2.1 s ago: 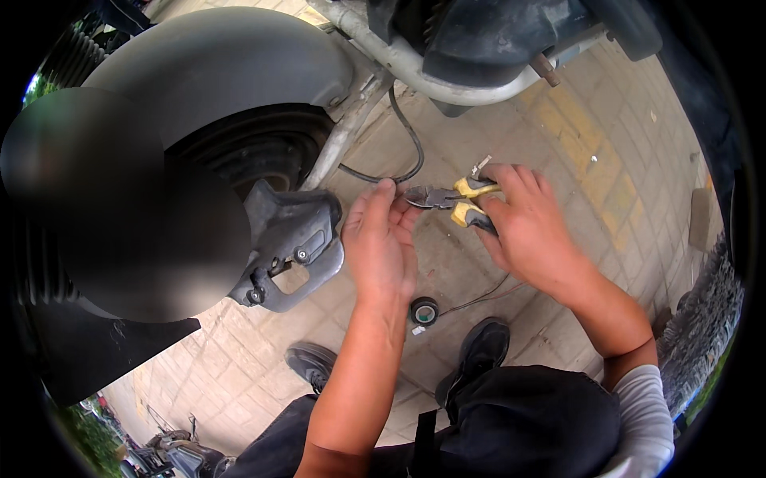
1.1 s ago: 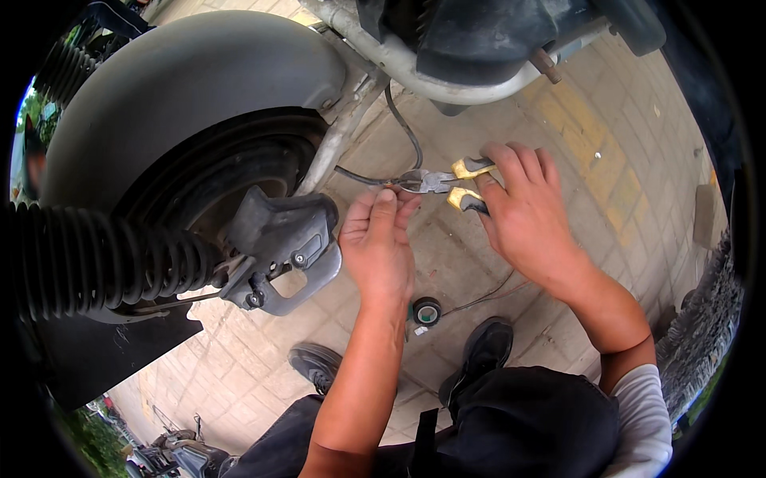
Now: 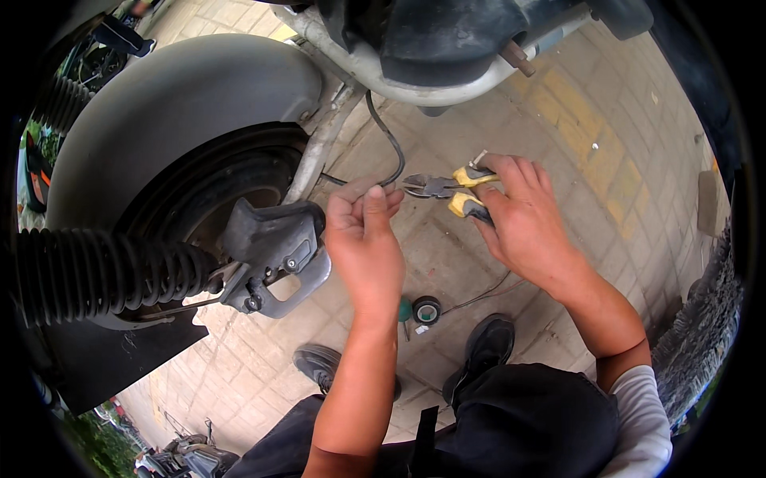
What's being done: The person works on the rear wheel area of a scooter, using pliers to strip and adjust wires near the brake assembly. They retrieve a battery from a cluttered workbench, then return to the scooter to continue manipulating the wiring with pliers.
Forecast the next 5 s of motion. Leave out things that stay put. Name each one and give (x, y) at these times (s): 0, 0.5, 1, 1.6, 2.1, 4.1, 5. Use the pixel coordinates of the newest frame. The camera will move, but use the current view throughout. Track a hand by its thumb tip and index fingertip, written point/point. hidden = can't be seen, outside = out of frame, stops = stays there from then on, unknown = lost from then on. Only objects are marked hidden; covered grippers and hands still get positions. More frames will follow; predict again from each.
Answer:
yellow and black cutting pliers: (460, 190) (451, 185) (447, 178) (444, 174) (445, 181) hidden (384, 254)
black sheathed cable: (388, 180) (386, 182) (380, 185) (379, 187) (376, 187) hidden (367, 185)
left hand: (375, 187)/(374, 183) (369, 202)/(377, 194) (367, 191)/(377, 188) (369, 191)/(379, 189) (367, 192)/(377, 191) (426, 156)/(422, 151) (352, 198)/(354, 183)
right hand: (485, 217)/(485, 192) (484, 205)/(482, 184) (485, 194)/(481, 169) (482, 186)/(484, 172) (480, 197)/(479, 185) unknown

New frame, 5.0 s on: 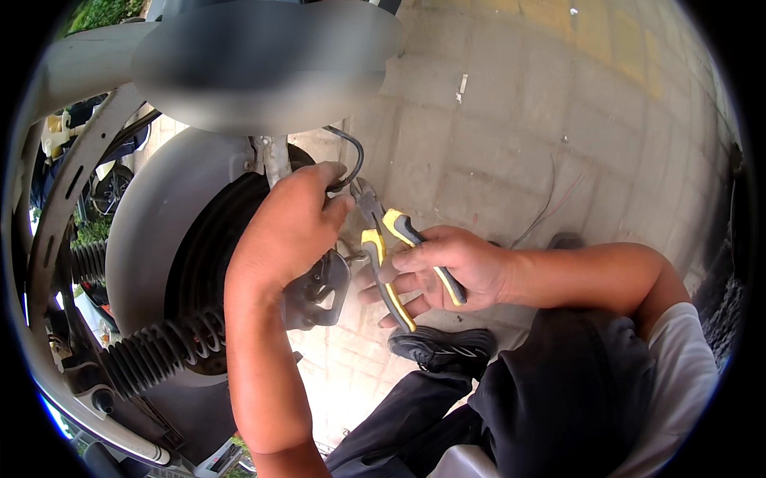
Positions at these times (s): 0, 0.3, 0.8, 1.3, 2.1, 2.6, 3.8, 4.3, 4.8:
yellow and black cutting pliers: (385, 237) (383, 234) (374, 236) (388, 228) (391, 220) (391, 226) (397, 218) (396, 220) (403, 212)
left hand: (339, 199)/(338, 182) (345, 201)/(340, 179) (344, 199)/(338, 183) (347, 202)/(342, 186) (352, 200)/(343, 179) (356, 203)/(351, 181) (362, 202)/(355, 185) (362, 202)/(349, 175) (364, 198)/(355, 183)
right hand: (397, 256)/(371, 259) (395, 253)/(370, 259) (381, 243)/(362, 256) (393, 221)/(381, 251) (400, 215)/(387, 246) (397, 223)/(380, 252) (406, 221)/(393, 250) (403, 223)/(394, 243) (414, 199)/(399, 237)

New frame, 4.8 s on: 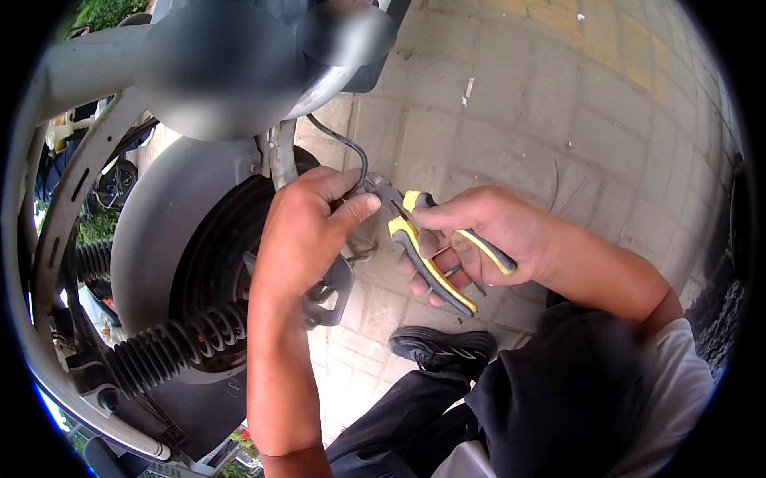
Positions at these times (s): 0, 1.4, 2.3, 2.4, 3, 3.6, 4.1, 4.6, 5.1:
yellow and black cutting pliers: (409, 217) (477, 120) (450, 142) (436, 150) (402, 164) (403, 162) (400, 162) (388, 169) (385, 169)
black sheathed cable: (360, 179) hidden (375, 163) (375, 159) stops
left hand: (370, 202)/(361, 186) (404, 131)/(398, 125) (368, 171)/(359, 151) (372, 169)/(361, 149) (382, 167)/(381, 155) (382, 166)/(372, 151) (383, 165)/(374, 149) (384, 166)/(379, 153) (383, 169)/(374, 157)
right hand: (421, 205)/(405, 242) (486, 144)/(484, 121) (482, 180)/(501, 152) (478, 184)/(497, 153) (447, 181)/(480, 154) (447, 178)/(473, 146) (444, 179)/(474, 146) (427, 189)/(466, 148) (419, 187)/(458, 155)

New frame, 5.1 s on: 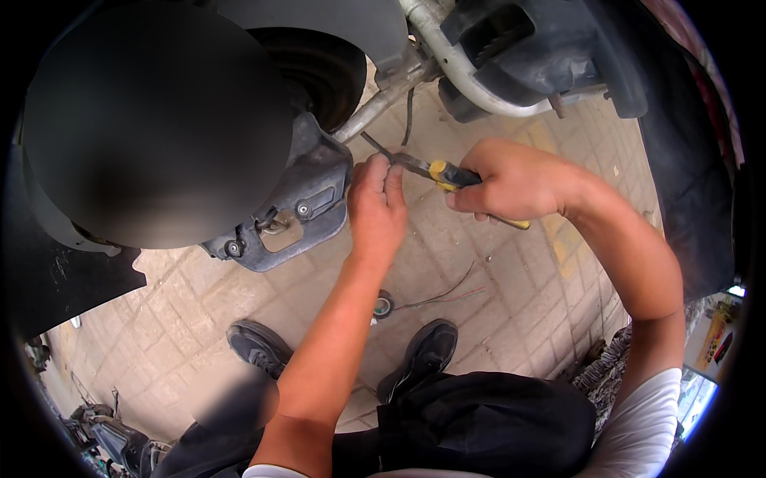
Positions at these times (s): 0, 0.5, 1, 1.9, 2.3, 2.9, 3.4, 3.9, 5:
yellow and black cutting pliers: (438, 172) (434, 170) (443, 171) (455, 177) (459, 179) (435, 171) (433, 177) (429, 179) (458, 210)
left hand: (394, 169)/(394, 156) (391, 169)/(393, 157) (398, 168)/(398, 163) (403, 159)/(398, 163) (385, 159)/(386, 156) (384, 167)/(388, 161) (385, 166)/(387, 160) (383, 166)/(384, 160) (394, 154)/(372, 156)
right hand: (461, 202)/(491, 204) (451, 195)/(478, 196) (454, 194)/(480, 206) unknown

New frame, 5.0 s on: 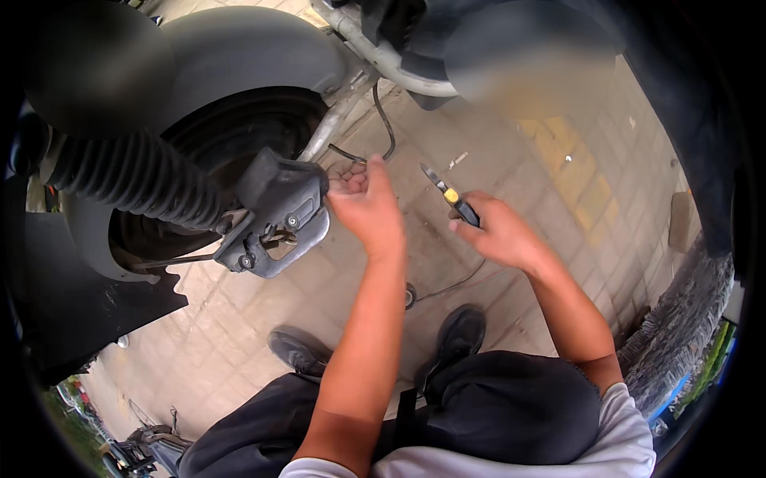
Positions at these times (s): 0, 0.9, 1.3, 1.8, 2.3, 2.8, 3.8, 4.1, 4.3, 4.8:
yellow and black cutting pliers: (451, 196) (429, 200) (406, 191) (400, 188) (400, 187) (406, 174) (440, 200) (452, 208) (451, 198) (460, 191)
left hand: (375, 156)/(357, 162) (354, 187)/(356, 180) (352, 177)/(355, 175) (351, 178)/(353, 175) (349, 178)/(353, 174) (346, 156)/(365, 155) (355, 162)/(370, 158) (363, 171)/(373, 165) (375, 166)/(380, 168) (405, 173)/(406, 177)
right hand: (456, 224)/(470, 222) (438, 231)/(455, 225) (421, 221)/(439, 218) (416, 218)/(434, 216) (412, 216)/(431, 216) (427, 199)/(435, 182) (461, 219)/(462, 201) (458, 231)/(464, 219) (454, 222)/(467, 215) (461, 216)/(472, 210)

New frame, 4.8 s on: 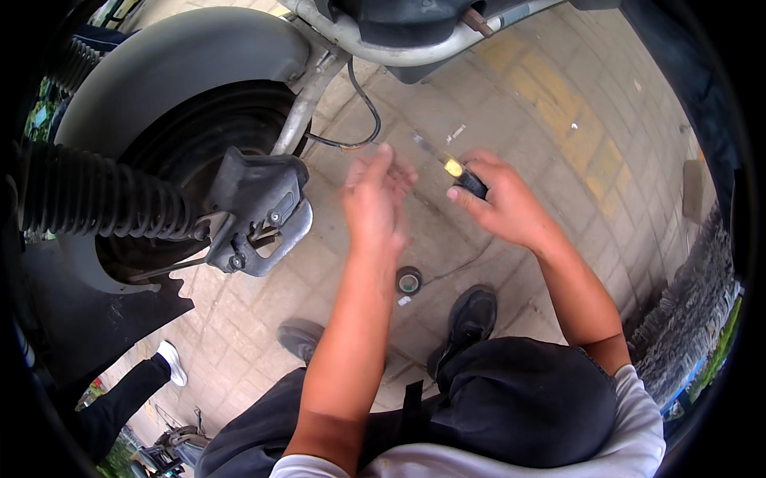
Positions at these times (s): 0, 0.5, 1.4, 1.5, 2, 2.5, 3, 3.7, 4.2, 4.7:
yellow and black cutting pliers: (454, 167) (449, 171) (430, 147) (425, 145) (424, 146) (425, 150) (425, 149) (462, 136) (460, 159) (436, 163)
left hand: (391, 154)/(393, 157) (376, 146)/(368, 134) (374, 140)/(372, 131) (374, 140)/(372, 132) (375, 139)/(373, 133) (375, 133)/(373, 129) (366, 134)/(383, 129) (373, 139)/(387, 139) (357, 171)/(367, 170) (354, 152)/(358, 144)
right hand: (457, 195)/(469, 186) (454, 195)/(464, 187) (450, 177)/(446, 149) (446, 177)/(443, 149) (449, 173)/(446, 159) (440, 176)/(437, 155) (438, 172)/(435, 150) (465, 149)/(462, 129) (468, 184)/(459, 167) (463, 202)/(454, 185)

